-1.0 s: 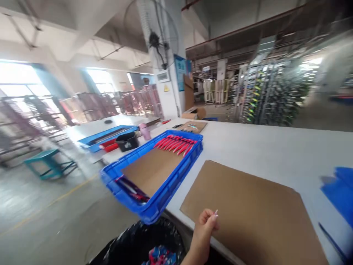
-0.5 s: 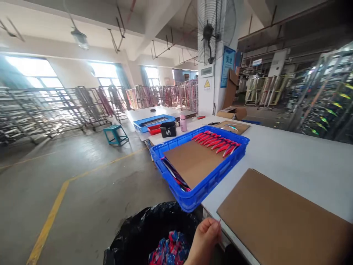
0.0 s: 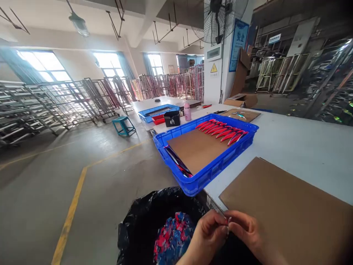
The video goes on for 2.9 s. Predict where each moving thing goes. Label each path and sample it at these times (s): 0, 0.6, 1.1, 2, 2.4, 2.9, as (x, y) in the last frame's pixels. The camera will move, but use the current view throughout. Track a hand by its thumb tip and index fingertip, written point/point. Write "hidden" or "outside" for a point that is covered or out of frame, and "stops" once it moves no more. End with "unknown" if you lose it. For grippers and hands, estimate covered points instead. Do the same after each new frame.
small pink and white tape scrap: (228, 222) (234, 214) (238, 210) (242, 205) (243, 202) (238, 210)
left hand: (227, 226)/(228, 229) (236, 214)/(236, 211) (240, 213)/(237, 208) (237, 228)/(246, 218) (240, 217)/(242, 211) (240, 212)/(242, 213)
right hand: (234, 224)/(225, 217) (236, 214)/(228, 210) (242, 210)/(233, 213) (247, 212)/(236, 212) (245, 203)/(238, 207) (239, 211)/(237, 221)

